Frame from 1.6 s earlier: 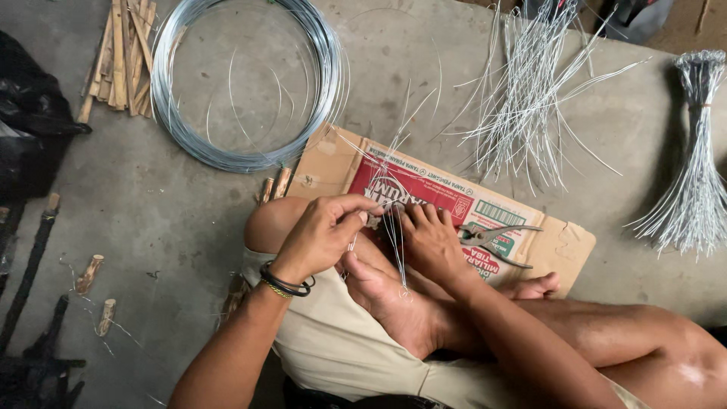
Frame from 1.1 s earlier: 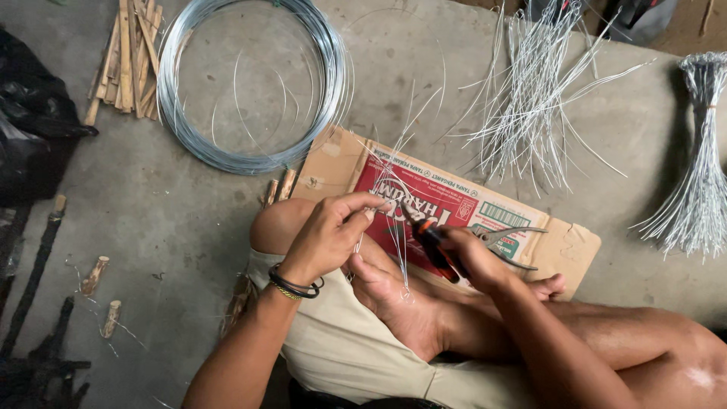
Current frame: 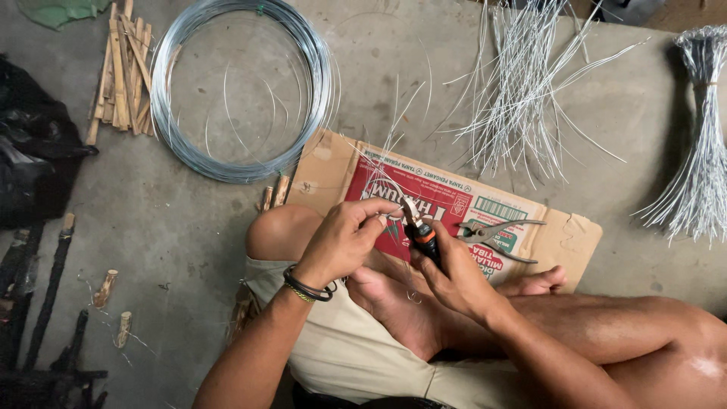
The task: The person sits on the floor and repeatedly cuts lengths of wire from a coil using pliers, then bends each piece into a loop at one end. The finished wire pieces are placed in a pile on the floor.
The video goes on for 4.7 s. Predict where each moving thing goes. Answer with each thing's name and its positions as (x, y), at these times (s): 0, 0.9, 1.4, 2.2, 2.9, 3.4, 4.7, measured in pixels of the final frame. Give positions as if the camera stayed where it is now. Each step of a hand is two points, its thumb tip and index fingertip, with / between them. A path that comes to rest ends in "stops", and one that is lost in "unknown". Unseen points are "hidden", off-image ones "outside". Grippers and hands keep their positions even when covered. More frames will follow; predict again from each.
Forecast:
orange and black cutting pliers: (423, 236) (475, 222) (472, 228) stops
thin length of wire: (399, 222) (420, 256) (468, 198) hidden hidden (503, 243) (313, 223)
left hand: (381, 219)/(396, 211) (400, 259)/(410, 239) (477, 289)/(496, 273) (382, 151)/(380, 148) (357, 129)/(341, 98) (463, 289)/(464, 268) (296, 218)/(296, 217)
right hand: (419, 259)/(416, 225) (471, 242)/(481, 204) (477, 209)/(469, 205) (401, 233)/(403, 202) (588, 312)/(572, 312) (524, 229)/(510, 224) (402, 269)/(410, 227)

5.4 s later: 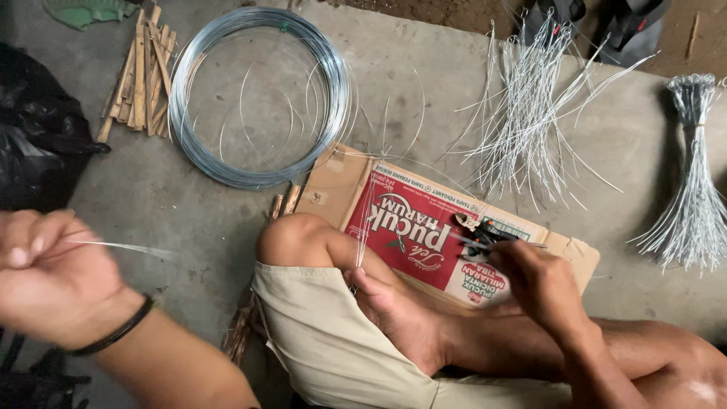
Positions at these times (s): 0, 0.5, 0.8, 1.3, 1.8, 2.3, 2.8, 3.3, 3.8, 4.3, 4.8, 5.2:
thin length of wire: (85, 242) (225, 245) (280, 214) (288, 213) (289, 207) (287, 203) (282, 194) (265, 190) (243, 165) (539, 231) (586, 255) (593, 266)
left hand: outside (300, 188)/(291, 176) (344, 189)/(344, 180) (348, 199)/(349, 195) (342, 204)/(345, 199) (334, 206)/(340, 199) (319, 191)/(322, 188) (299, 188)/(302, 187) (274, 157)/(283, 145) (508, 239)/(523, 222) (570, 276)/(572, 240) (578, 277)/(581, 261)
right hand: (494, 259)/(495, 250) (454, 235)/(453, 217) (417, 212)/(419, 197) (407, 125)/(438, 101) outside/(538, 13) (353, 265)/(323, 273) (353, 268)/(311, 292) (352, 269)/(309, 312) (361, 269)/(316, 293) (679, 269)/(693, 252) (622, 268)/(637, 257) (605, 276)/(621, 263)

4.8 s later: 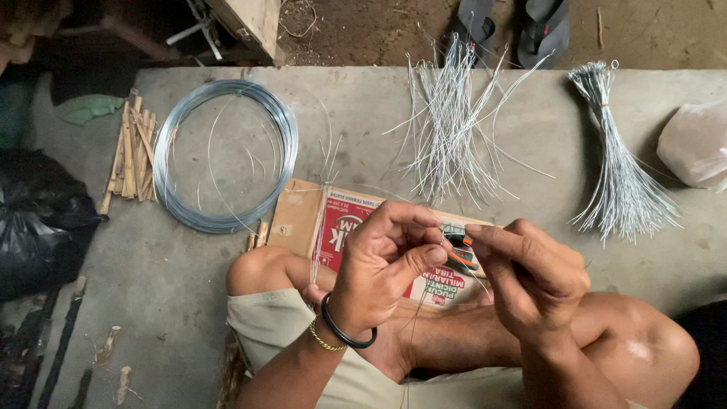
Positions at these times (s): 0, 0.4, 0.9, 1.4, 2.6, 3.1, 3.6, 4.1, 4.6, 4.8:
thin length of wire: (445, 233) (452, 241) (440, 210) (453, 218) (423, 219) (419, 220) (408, 224) (428, 250) stops
left hand: (438, 254)/(431, 223) (445, 253)/(441, 239) (435, 217)/(427, 214) (459, 265)/(455, 227) (424, 218)/(416, 208) (418, 216)/(412, 206) (415, 221)/(405, 209) (433, 257)/(428, 241) (426, 250)/(421, 249) (414, 256)/(421, 249)
right hand: (480, 239)/(479, 225) (467, 249)/(464, 233) (436, 234)/(444, 209) (465, 226)/(465, 220) (434, 227)/(440, 232) (426, 225)/(433, 231) (420, 236)/(428, 237) (442, 249)/(446, 253) (436, 254)/(445, 259) (443, 252)/(451, 257)

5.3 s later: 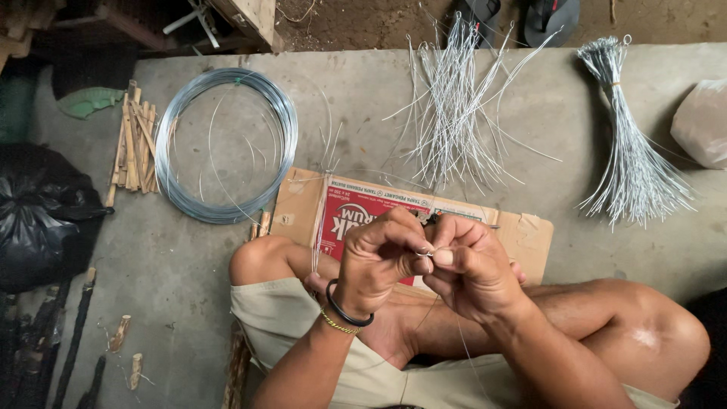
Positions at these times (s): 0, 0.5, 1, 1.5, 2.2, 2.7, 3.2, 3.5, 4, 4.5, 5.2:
gray metal pliers: hidden hidden hidden hidden hidden hidden (435, 243) (435, 243) (416, 252) (401, 259) (374, 270)
thin length of wire: (427, 254) (429, 242) (429, 273) (416, 246) (415, 257) (412, 240) (375, 198) (345, 176) (368, 194) (367, 196) (378, 207)
left hand: (429, 264)/(424, 249) (431, 244)/(427, 240) (436, 280)/(436, 268) (423, 250)/(417, 247) (426, 270)/(413, 256) (417, 241)/(413, 237) (374, 202)/(373, 205) (336, 179)/(333, 185) (360, 200)/(361, 206) (360, 200)/(358, 207) (373, 209)/(370, 216)
right hand: (441, 252)/(448, 252) (435, 249)/(444, 254) (449, 269)/(443, 260) (431, 254)/(440, 252) (434, 256)/(441, 260) (420, 247)/(431, 251) (440, 227)/(445, 188) (433, 280)/(433, 264) (429, 257)/(426, 250) (394, 253)/(399, 226) (387, 279)/(377, 265)

